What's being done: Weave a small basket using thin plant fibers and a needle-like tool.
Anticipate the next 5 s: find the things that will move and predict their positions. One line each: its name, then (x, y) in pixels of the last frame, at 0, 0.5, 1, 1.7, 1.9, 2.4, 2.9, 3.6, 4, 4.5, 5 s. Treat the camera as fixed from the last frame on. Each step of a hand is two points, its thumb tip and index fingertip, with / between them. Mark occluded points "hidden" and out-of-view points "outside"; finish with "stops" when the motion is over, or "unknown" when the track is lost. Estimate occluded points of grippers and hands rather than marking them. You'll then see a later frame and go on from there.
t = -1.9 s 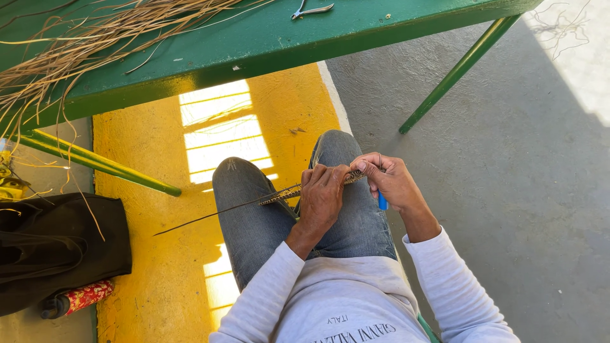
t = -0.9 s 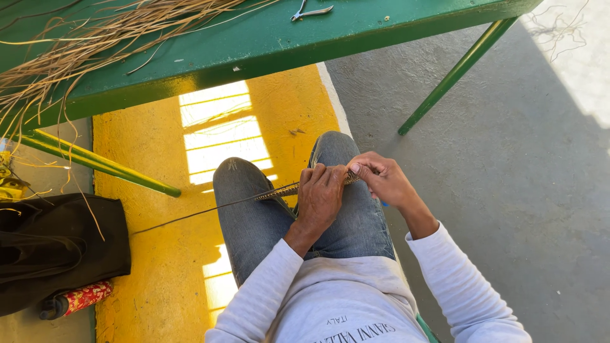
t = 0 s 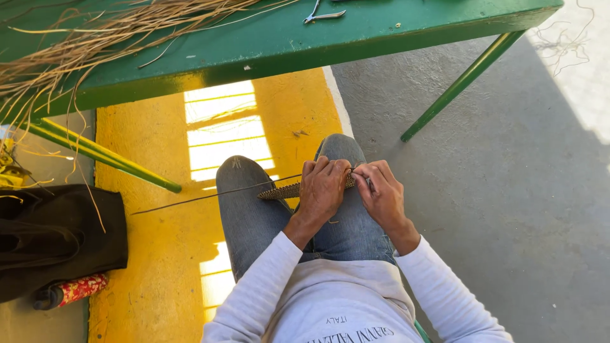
left hand: (351, 172)/(348, 167) (349, 170)/(348, 166) (349, 171)/(347, 167) (330, 197)/(328, 188) (328, 186)/(322, 181) (341, 195)/(322, 200) (345, 188)/(326, 186) (346, 190)/(339, 182) (346, 181)/(339, 177) (340, 184)/(328, 184) (343, 178)/(342, 170)
right hand: (353, 176)/(356, 170) (356, 176)/(359, 169) (360, 196)/(363, 191) (359, 192)/(356, 185) (358, 192)/(356, 186) (358, 187)/(358, 184) (358, 183)/(357, 179) (357, 185)/(356, 181) (358, 180)/(357, 176) (354, 180)/(355, 176) (354, 182)/(357, 170)

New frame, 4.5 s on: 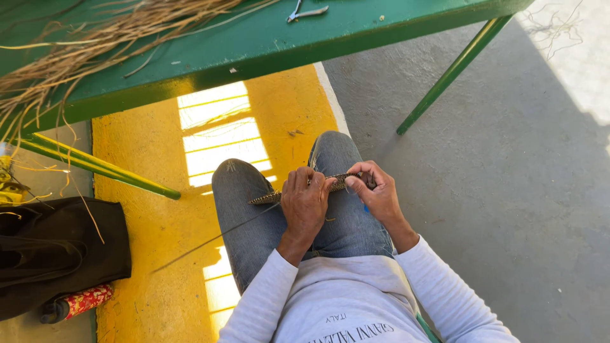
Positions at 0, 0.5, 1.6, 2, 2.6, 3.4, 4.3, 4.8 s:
left hand: (335, 182)/(323, 182) (338, 176)/(336, 168) (337, 169)/(338, 163) (335, 173)/(335, 168) (336, 174)/(337, 152) (335, 173)/(348, 156) (339, 169)/(334, 169) (338, 173)/(335, 170)
right hand: (349, 178)/(350, 174) (349, 180)/(352, 168) (348, 156)/(346, 146) (349, 161)/(346, 155) (350, 161)/(348, 155) (351, 172)/(350, 162) (351, 164)/(353, 161) (352, 163)/(353, 153)

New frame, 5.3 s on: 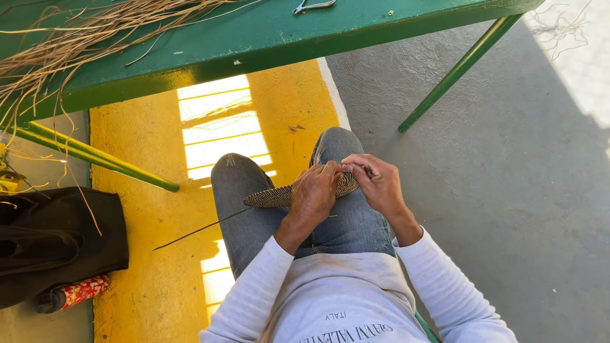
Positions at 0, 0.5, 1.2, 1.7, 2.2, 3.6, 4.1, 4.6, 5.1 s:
blue-handled needle tool: hidden (373, 205) (384, 208) hidden hidden hidden hidden (384, 194) (370, 201)
left hand: (341, 174)/(338, 172) (339, 182)/(340, 166) (336, 187)/(350, 168) (338, 175)/(342, 160) (337, 173)/(344, 167) (343, 171)/(334, 174) (340, 176)/(334, 158) (342, 186)/(338, 184) (342, 184)/(339, 179)
right hand: (349, 165)/(345, 159) (353, 170)/(349, 168) (354, 176)/(349, 166) (346, 190)/(347, 184) (343, 184)/(346, 177) (346, 178)/(343, 172) (346, 177)/(344, 174) (347, 170)/(348, 172) (343, 174)/(345, 176)

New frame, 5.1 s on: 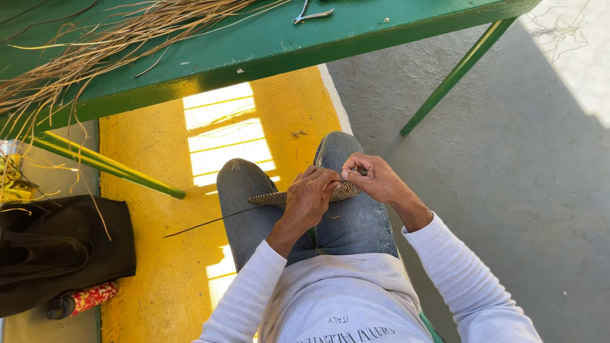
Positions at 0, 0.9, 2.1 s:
blue-handled needle tool: (370, 202) (344, 213) (348, 213)
left hand: (341, 185)/(338, 180) (336, 167)/(338, 166) (338, 178)/(341, 175)
right hand: (342, 175)/(344, 177) (339, 189)/(335, 187) (354, 185)/(338, 188)

